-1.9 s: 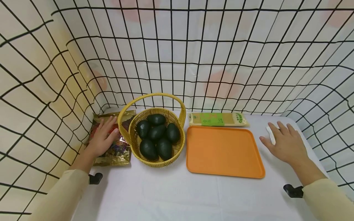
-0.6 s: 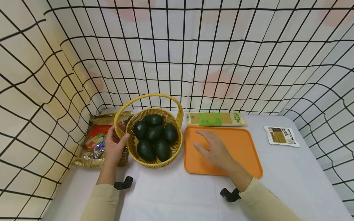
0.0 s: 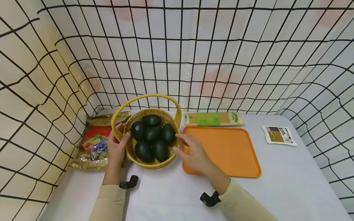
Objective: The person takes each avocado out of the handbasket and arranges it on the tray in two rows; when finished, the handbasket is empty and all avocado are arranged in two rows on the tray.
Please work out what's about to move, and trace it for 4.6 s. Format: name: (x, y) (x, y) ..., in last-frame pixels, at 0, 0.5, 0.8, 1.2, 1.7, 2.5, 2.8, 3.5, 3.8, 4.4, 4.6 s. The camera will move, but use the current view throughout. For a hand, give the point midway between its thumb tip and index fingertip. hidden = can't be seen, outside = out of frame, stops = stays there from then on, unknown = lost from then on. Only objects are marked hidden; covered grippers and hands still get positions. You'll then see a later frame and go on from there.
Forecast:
dark green avocado: (160, 150) (160, 150) (159, 149) (156, 150) (154, 150) (155, 145) (165, 140) (197, 133) (197, 132) (192, 131) (192, 132)
right hand: (177, 142) (160, 144) (156, 145) (157, 149) (155, 150) (155, 143) (166, 140) (198, 132) (198, 130) (193, 126) (193, 127)

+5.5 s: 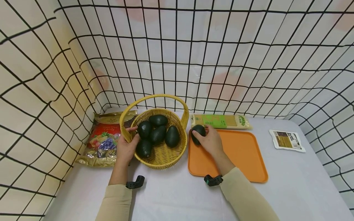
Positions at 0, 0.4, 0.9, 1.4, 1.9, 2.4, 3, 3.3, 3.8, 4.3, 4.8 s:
dark green avocado: (144, 149) (144, 149) (144, 149) (144, 149) (145, 149) (145, 147) (145, 150) (146, 148) (149, 142) (167, 139) (191, 142)
right hand: (201, 128) (202, 126) (184, 129) (155, 145) (148, 148) (145, 146) (146, 149) (146, 148) (149, 139) (167, 138) (192, 140)

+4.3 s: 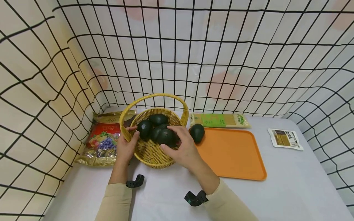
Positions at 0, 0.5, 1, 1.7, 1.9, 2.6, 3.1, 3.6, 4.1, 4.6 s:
dark green avocado: (167, 138) (191, 141) (200, 151) (199, 158) (199, 157) (199, 159) (198, 158) stops
right hand: (166, 137) (191, 139) (202, 147) (200, 151) (201, 148) (199, 150) (199, 150) (200, 149) (193, 141) (171, 137)

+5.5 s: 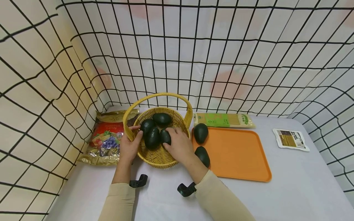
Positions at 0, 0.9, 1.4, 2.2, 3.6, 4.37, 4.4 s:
dark green avocado: (166, 137) (165, 140) (165, 139) (181, 136) (221, 133) stops
right hand: (168, 136) (166, 139) (165, 138) (181, 135) (222, 130) stops

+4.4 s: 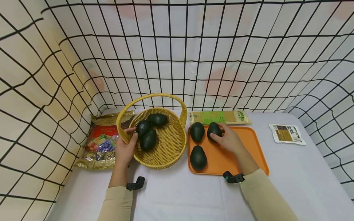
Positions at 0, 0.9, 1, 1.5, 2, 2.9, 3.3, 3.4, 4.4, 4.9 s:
right hand: (216, 128) (218, 129) (218, 129) (217, 128) (219, 128) (213, 124) (185, 132) (177, 134) (150, 135) (151, 136)

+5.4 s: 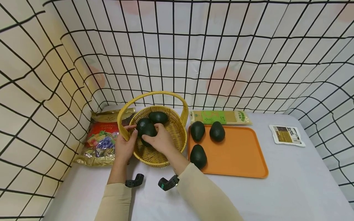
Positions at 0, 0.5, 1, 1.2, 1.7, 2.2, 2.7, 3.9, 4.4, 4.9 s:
dark green avocado: (148, 134) (156, 133) (171, 135) (180, 135) (204, 139) (217, 147) (218, 155) (220, 157) stops
right hand: (152, 130) (158, 128) (174, 129) (183, 129) (207, 133) (219, 142) (220, 148) (222, 150) (223, 138) (175, 134)

